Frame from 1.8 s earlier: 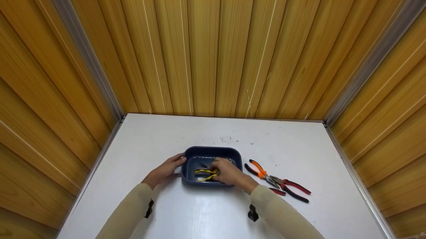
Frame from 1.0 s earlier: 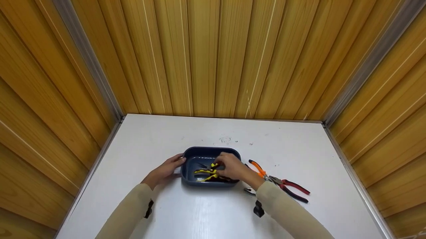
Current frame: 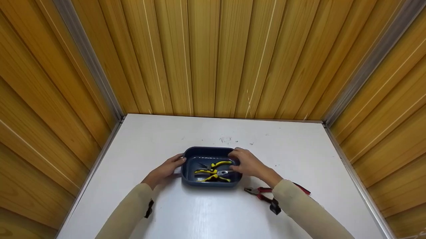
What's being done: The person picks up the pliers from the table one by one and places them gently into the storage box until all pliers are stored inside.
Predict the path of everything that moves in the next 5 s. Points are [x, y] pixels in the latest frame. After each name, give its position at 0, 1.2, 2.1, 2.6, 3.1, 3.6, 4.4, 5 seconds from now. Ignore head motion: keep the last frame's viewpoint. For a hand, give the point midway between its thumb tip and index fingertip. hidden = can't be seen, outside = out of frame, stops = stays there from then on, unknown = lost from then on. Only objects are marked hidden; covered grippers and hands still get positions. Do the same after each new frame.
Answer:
right hand: [232, 164] [243, 164] [253, 166] [256, 169] [261, 172] [262, 175] [263, 176] [262, 170]

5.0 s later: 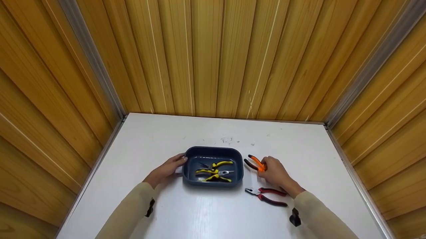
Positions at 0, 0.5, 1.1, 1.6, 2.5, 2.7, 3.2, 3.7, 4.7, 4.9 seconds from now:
orange and black pliers: [260, 167] [258, 161] [255, 158] [249, 156] [237, 156] [235, 156] [233, 157] [229, 157] [222, 156] [221, 156]
right hand: [263, 171] [262, 166] [258, 162] [251, 160] [239, 160] [237, 160] [235, 161] [231, 161] [224, 160] [222, 160]

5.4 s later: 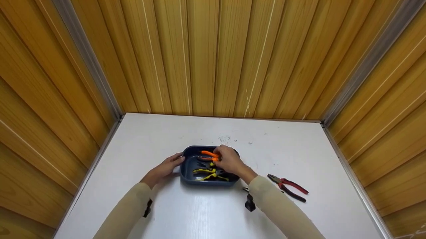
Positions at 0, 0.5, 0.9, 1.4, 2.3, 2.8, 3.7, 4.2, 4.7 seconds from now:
right hand: [216, 161] [216, 164] [217, 165] [217, 165] [223, 164] [228, 164] [238, 168] [245, 170] [250, 176]

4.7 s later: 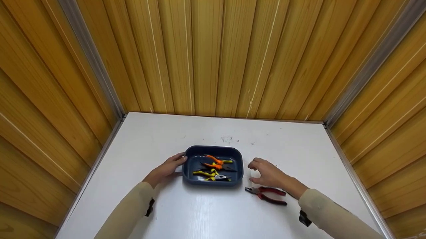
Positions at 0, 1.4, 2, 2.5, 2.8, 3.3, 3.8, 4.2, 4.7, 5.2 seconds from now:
red and black pliers: [264, 194] [264, 194] [264, 194] [263, 193] [263, 193] [261, 192] [256, 190] [251, 189] [247, 187] [244, 184]
right hand: [252, 176] [265, 191] [266, 195] [266, 196] [265, 196] [265, 195] [260, 192] [255, 192] [251, 190] [247, 188]

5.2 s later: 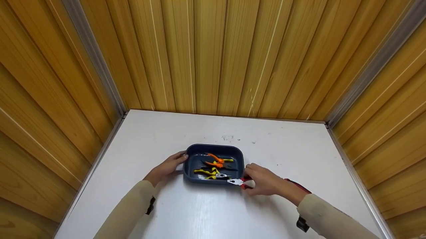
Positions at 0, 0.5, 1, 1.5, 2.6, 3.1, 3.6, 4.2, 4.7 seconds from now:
red and black pliers: [245, 183] [241, 179] [238, 175] [234, 169] [225, 164] [221, 163] [217, 163] [215, 164] [215, 167]
right hand: [248, 187] [245, 182] [241, 179] [237, 172] [229, 168] [223, 167] [219, 165] [217, 168] [218, 171]

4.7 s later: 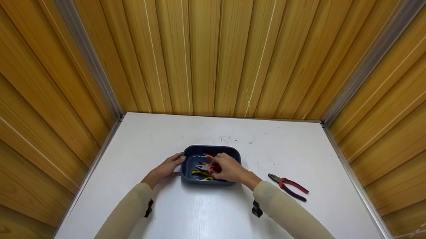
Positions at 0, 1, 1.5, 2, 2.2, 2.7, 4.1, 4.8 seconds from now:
red and black pliers: [213, 168] [212, 170] [213, 171] [214, 171] [214, 171] [222, 169] stops
right hand: [215, 172] [216, 174] [217, 174] [217, 174] [217, 173] [220, 171] [245, 163] [257, 160]

